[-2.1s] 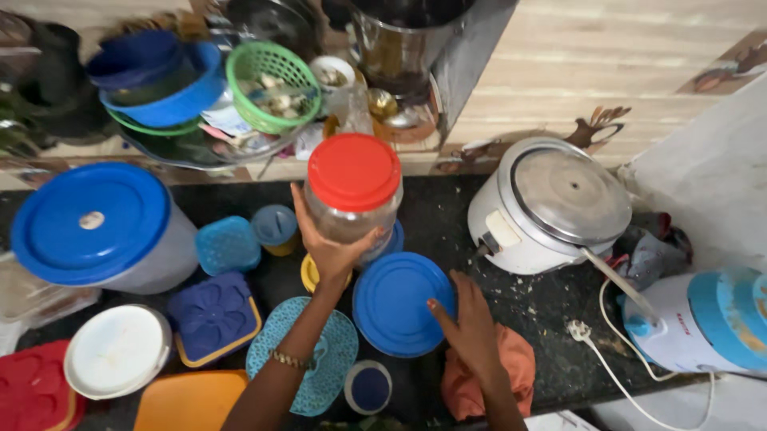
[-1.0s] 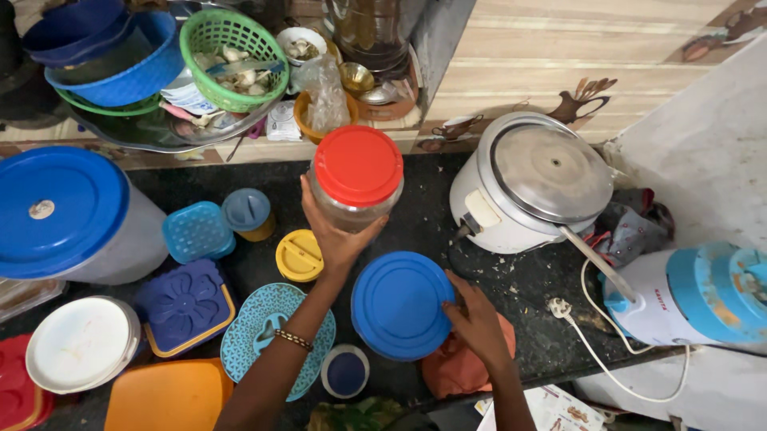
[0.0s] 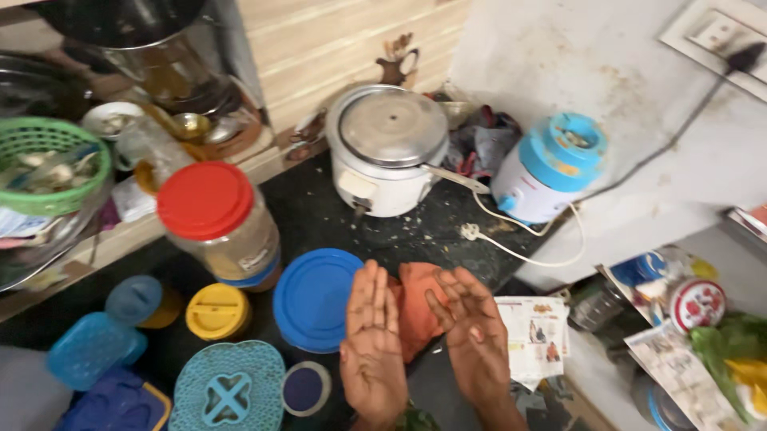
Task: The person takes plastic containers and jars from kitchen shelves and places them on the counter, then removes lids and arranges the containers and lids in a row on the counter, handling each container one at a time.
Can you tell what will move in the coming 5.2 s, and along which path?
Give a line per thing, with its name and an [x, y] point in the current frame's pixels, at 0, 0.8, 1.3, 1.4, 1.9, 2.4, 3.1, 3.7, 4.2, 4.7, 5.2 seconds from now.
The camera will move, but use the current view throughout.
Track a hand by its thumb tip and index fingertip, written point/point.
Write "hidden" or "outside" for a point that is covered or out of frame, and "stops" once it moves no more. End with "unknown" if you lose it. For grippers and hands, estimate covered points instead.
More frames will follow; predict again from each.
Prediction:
left hand: [343, 342]/[360, 274] outside outside outside outside outside unknown
right hand: [473, 327]/[461, 273] outside outside outside outside outside unknown

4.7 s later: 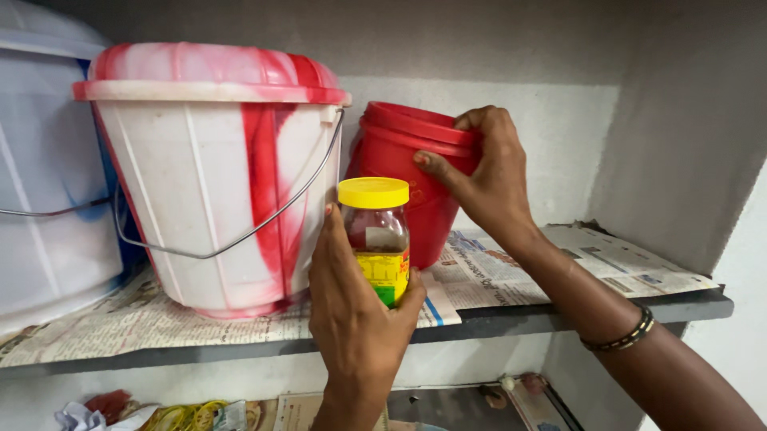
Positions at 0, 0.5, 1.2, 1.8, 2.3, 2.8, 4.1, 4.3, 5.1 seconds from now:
small clear jar with yellow lid and label: [375, 243] [356, 272] outside hidden hidden hidden hidden hidden hidden
small red lidded bucket: [413, 186] [467, 191] outside hidden hidden outside outside stops
left hand: [410, 276]/[328, 208] [401, 304]/[286, 259] unknown
right hand: [419, 159]/[462, 128] [488, 181]/[540, 141] outside unknown

